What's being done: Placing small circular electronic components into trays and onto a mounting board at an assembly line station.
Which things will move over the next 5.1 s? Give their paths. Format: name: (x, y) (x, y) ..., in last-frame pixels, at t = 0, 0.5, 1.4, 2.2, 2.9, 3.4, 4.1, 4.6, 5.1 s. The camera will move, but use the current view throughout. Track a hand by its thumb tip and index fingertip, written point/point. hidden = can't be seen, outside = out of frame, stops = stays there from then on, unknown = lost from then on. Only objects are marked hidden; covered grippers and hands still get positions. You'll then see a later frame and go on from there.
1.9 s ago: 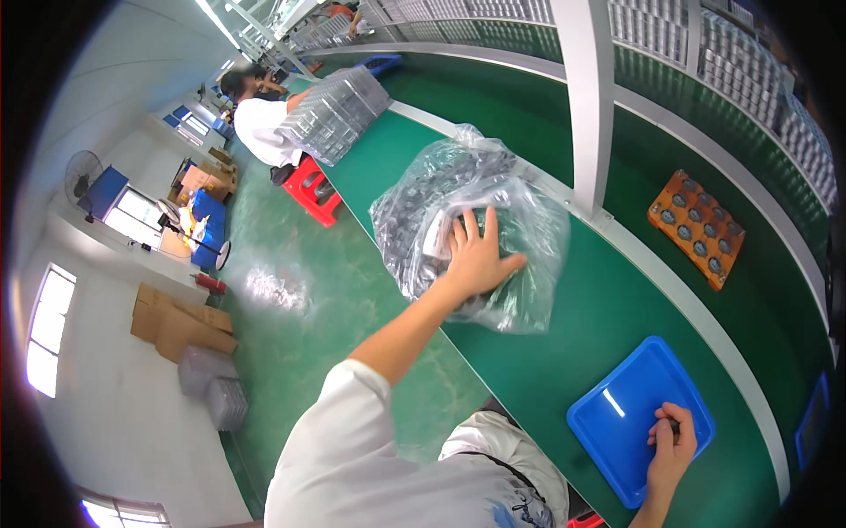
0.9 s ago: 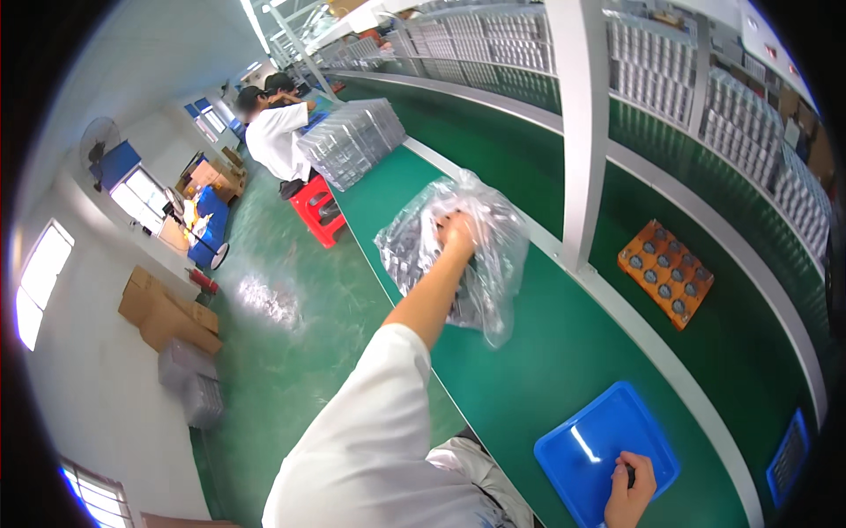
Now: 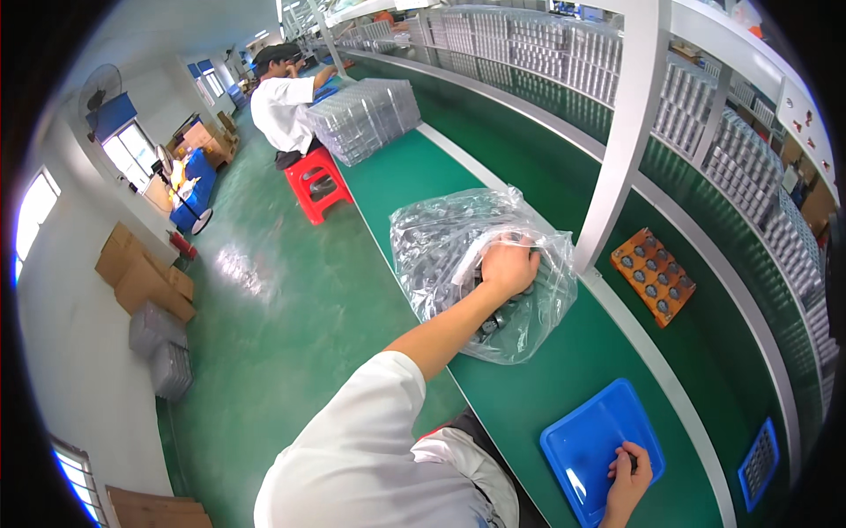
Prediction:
clear plastic bag of components: (481, 272) (488, 275) (483, 286) (498, 317) stops
handful of gray round components: hidden hidden hidden (548, 371) (631, 516) (616, 523) stops
gray round component: (632, 462) (636, 470) (633, 482) (635, 498) hidden hidden (637, 503) (659, 503) (661, 487)
left hand: (535, 257)/(524, 240) (532, 246)/(529, 234) (525, 271)/(523, 259) (554, 338)/(563, 321) outside/(630, 525) (642, 517)/(649, 504) (643, 470)/(654, 464) (642, 468)/(651, 462) (638, 476)/(652, 467)
right hand: (622, 454)/(622, 445) (628, 460)/(628, 451) (627, 472)/(626, 465) (626, 489)/(626, 482) (653, 508)/(650, 499) (674, 483)/(665, 473) (627, 508)/(644, 489) (653, 501)/(660, 492) (657, 497)/(663, 487)

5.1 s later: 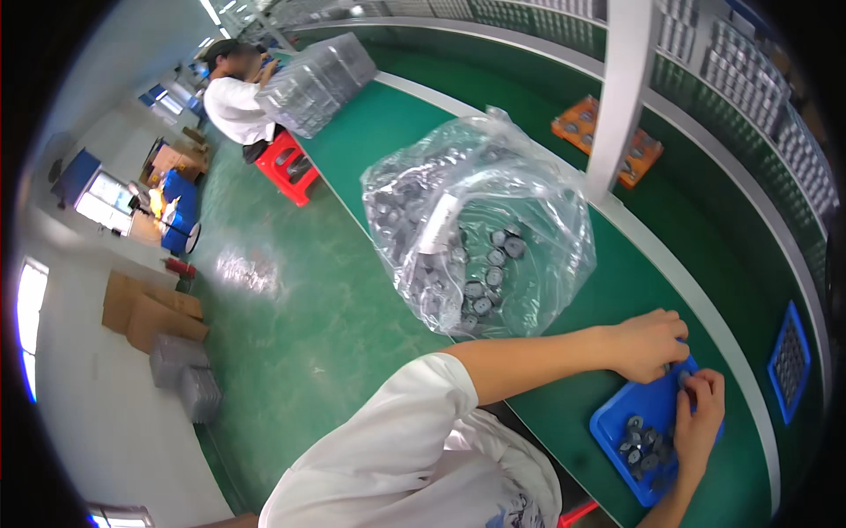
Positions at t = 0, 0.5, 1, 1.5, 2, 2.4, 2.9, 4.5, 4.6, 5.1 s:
gray round component: (686, 384) (665, 359) stops
gray round component: hidden hidden (619, 403) (624, 406) (627, 389) (629, 376) (636, 382) (640, 357) stops
gray round component: hidden hidden hidden hidden hidden (638, 414) (642, 404) (651, 369) stops
left hand: (659, 375)/(672, 363) (643, 347)/(647, 338) (646, 347)/(655, 337) (611, 395)/(632, 395) (629, 385)/(646, 389) (617, 371)/(630, 369) (620, 380)/(631, 378) (628, 358)/(636, 355) stops
right hand: (685, 397)/(688, 385) (662, 376)/(665, 367) (670, 384)/(678, 370) (659, 426)/(666, 400) (635, 418)/(652, 392) (628, 432)/(643, 405) (645, 403)/(652, 404) (651, 386)/(656, 378) stops

